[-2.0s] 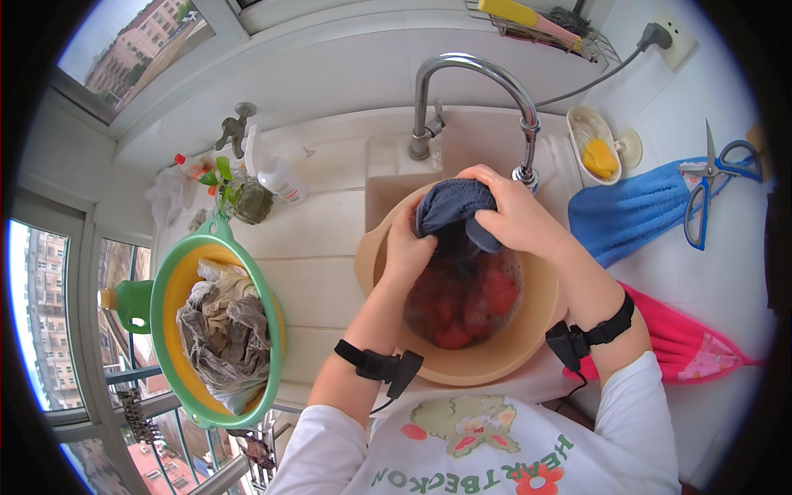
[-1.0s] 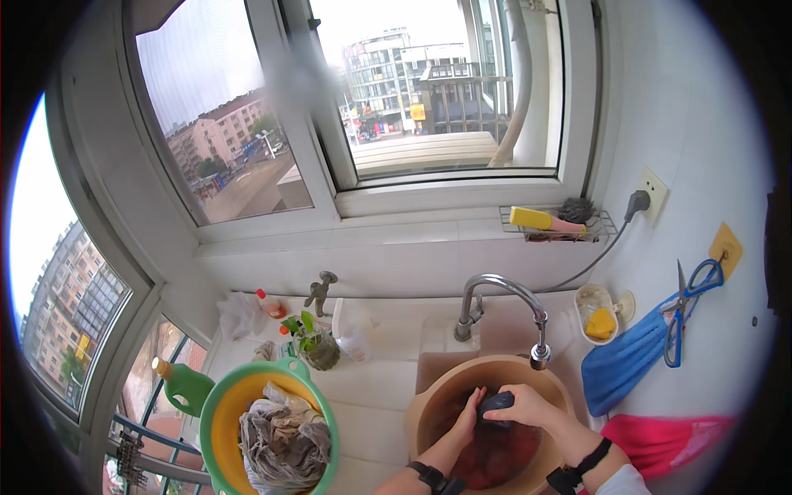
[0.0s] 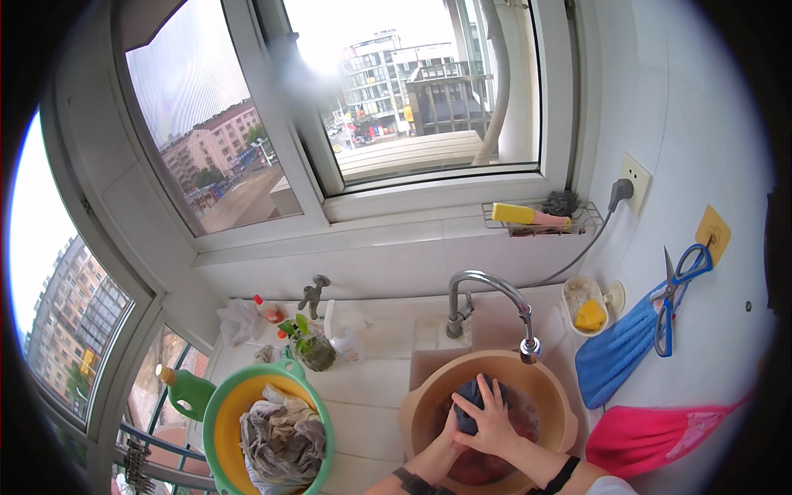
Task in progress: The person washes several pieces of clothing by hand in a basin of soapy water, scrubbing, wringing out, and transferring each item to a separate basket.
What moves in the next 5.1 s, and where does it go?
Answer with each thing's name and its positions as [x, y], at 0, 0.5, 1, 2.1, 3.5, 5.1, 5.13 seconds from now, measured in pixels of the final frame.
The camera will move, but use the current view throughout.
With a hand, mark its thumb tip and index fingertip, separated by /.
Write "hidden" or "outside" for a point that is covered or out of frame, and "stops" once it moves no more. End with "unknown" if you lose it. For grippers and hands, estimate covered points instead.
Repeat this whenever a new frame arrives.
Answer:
dark blue garment: [475, 403] [479, 411] [476, 401] [467, 412] [483, 403] [508, 412] [509, 411]
left hand: [464, 396]/[484, 393] [473, 403]/[488, 405] [476, 409]/[461, 398] [450, 389]/[478, 389] [483, 429]/[481, 402] [511, 419]/[518, 394] [509, 419]/[516, 392]
right hand: [455, 434]/[454, 402] [479, 393]/[483, 389] [486, 424]/[488, 393] [464, 427]/[464, 409] [495, 415]/[496, 391] [519, 386]/[497, 393] [519, 387]/[497, 392]

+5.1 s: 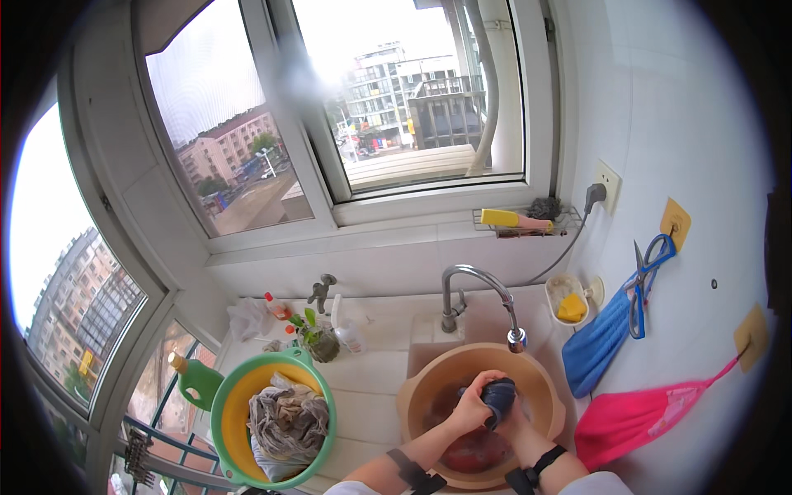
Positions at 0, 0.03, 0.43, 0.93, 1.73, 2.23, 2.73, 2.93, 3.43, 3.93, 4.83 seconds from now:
dark blue garment: [497, 398] [498, 398] [474, 392] [474, 396] [470, 402] [465, 434] [464, 388] [394, 369] [279, 393] [284, 399] [284, 399]
red garment: [474, 448] [474, 448] [474, 448] [474, 448] [474, 448] [474, 448] [474, 448] [474, 448] [474, 448] [474, 448] [480, 420]
left hand: [499, 403]/[505, 379] [497, 403]/[503, 377] [463, 394]/[464, 369] [453, 386]/[464, 379] [493, 383]/[492, 392] [495, 418]/[488, 420] [448, 367]/[450, 368] [370, 366]/[366, 351] [324, 440]/[312, 417] [465, 381]/[465, 368] [464, 388]/[468, 391]
right hand: [508, 377]/[487, 383] [508, 377]/[487, 382] [493, 376]/[475, 375] [498, 380]/[494, 374] [458, 438]/[457, 431] [448, 460]/[448, 454] [483, 378]/[477, 373] [423, 347]/[417, 343] [313, 406]/[308, 393] [484, 396]/[482, 386] [492, 410]/[489, 404]

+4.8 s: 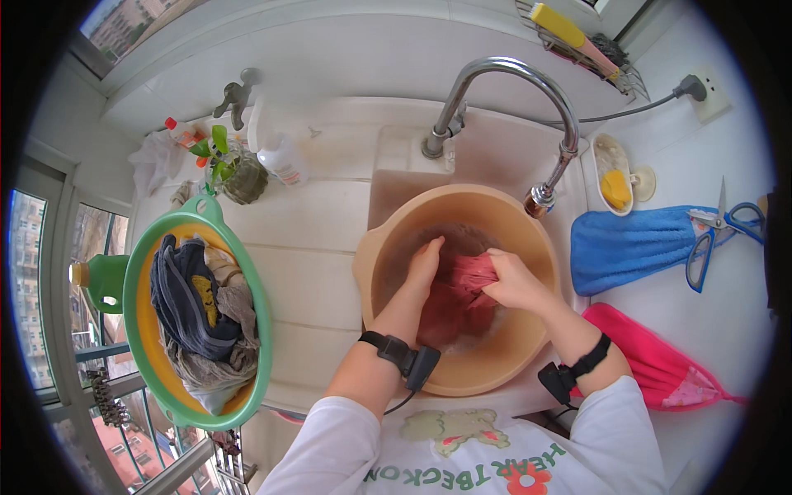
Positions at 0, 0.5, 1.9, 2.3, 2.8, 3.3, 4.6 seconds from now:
red garment: [460, 292] [519, 250] [456, 262] [444, 276] [453, 277] [443, 253] [437, 275]
left hand: [439, 239]/[441, 241] [452, 232]/[477, 242] [437, 252]/[420, 248] [431, 291]/[419, 266] [431, 243]/[450, 254] [447, 231]/[487, 227] [421, 282]/[423, 267]
right hand: [483, 286]/[478, 275] [545, 271]/[541, 219] [478, 242]/[493, 234] [468, 303]/[461, 268] [475, 285]/[465, 263] [423, 312]/[449, 243] [472, 282]/[471, 253]

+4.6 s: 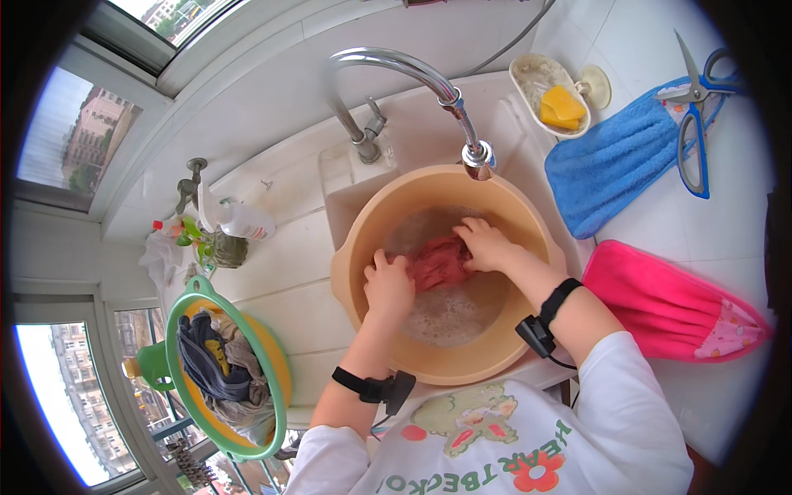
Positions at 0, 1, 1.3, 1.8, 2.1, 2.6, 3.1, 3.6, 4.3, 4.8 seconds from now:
red garment: [438, 264] [422, 244] [412, 246] [423, 246] [434, 250] [422, 257] [429, 257] [446, 268] [451, 242] [461, 256]
left hand: [411, 280]/[409, 264] [391, 260]/[375, 246] [389, 274]/[370, 256] [371, 253]/[356, 236] [421, 238]/[410, 222] [385, 235]/[381, 233] [443, 278]/[462, 248] [395, 265]/[396, 255] [345, 228]/[376, 214] [401, 236]/[398, 229]
right hand: [469, 260]/[459, 232] [478, 264]/[467, 220] [445, 269]/[425, 243] [466, 214]/[482, 198] [422, 218]/[423, 203] [453, 284]/[456, 270] [469, 279]/[475, 266] [495, 250]/[488, 231] [538, 188]/[512, 172] [482, 212]/[454, 192]

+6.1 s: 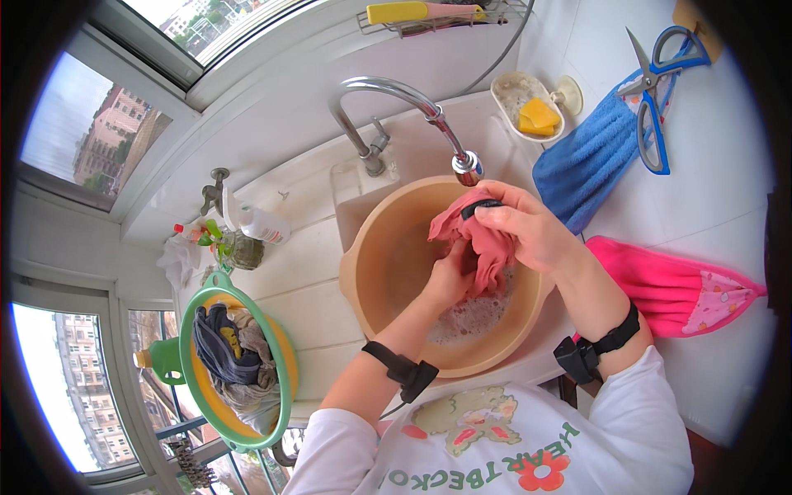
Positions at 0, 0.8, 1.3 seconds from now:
red garment: [479, 241] [458, 251] [454, 269]
left hand: [477, 265]/[474, 243] [374, 286]/[373, 287] [432, 285]/[423, 278]
right hand: [482, 210]/[466, 205] [514, 224]/[496, 209] [470, 236]/[480, 247]

